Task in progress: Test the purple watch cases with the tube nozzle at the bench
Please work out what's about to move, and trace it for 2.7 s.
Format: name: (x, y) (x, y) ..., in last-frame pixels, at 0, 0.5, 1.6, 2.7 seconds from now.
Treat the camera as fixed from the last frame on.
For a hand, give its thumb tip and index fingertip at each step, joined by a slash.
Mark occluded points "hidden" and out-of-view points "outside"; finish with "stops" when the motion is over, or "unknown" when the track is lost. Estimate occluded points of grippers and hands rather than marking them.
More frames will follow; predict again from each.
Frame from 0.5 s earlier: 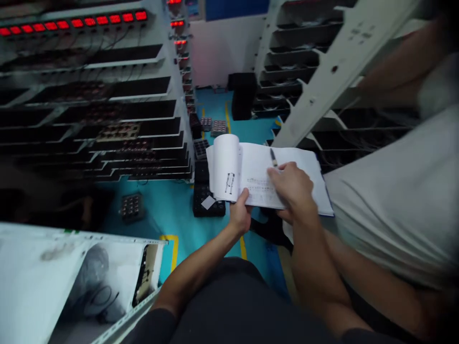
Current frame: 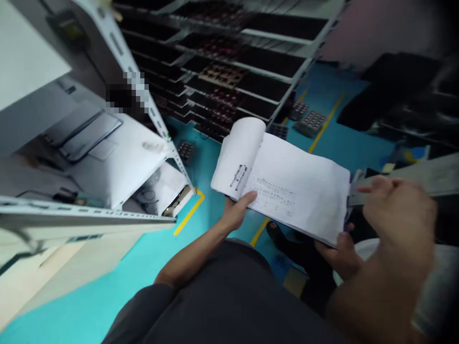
clipboard with white papers: (287, 183) (174, 215) (137, 182) (122, 165)
pen: (328, 180) (258, 182) (169, 152) (138, 186)
left hand: (259, 192)/(245, 177) (166, 232)/(157, 215) (140, 210)/(139, 193) (134, 189)/(136, 185)

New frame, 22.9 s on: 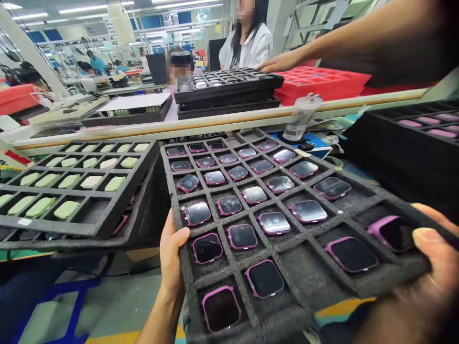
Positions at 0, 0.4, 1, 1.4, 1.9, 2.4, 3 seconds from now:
black foam tray of purple watch cases with dark screens: (258, 205) (229, 196) (219, 173) (220, 166) (220, 166) (220, 166) (220, 170)
left hand: (189, 224)/(186, 199) (187, 208)/(185, 195) (183, 175)/(181, 172) (250, 225)/(252, 214) unknown
right hand: (393, 225)/(398, 211) (298, 197)/(302, 190) (266, 186)/(268, 179) (295, 189)/(295, 188) (280, 173)/(277, 177) (273, 174)/(271, 177) (285, 179)/(280, 181)

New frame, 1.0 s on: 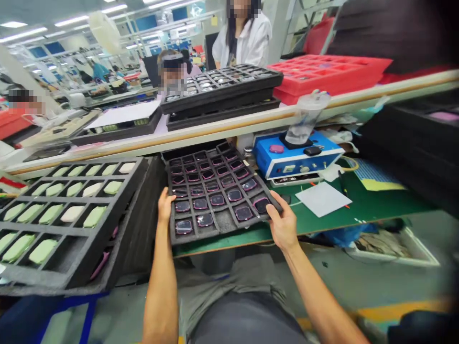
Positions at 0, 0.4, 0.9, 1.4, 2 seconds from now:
left hand: (175, 194)/(174, 189) (249, 251)/(251, 237) unknown
right hand: (266, 204)/(269, 193) (300, 206)/(300, 201) (282, 187)/(279, 189) (274, 189)/(273, 190) (287, 196)/(282, 195)

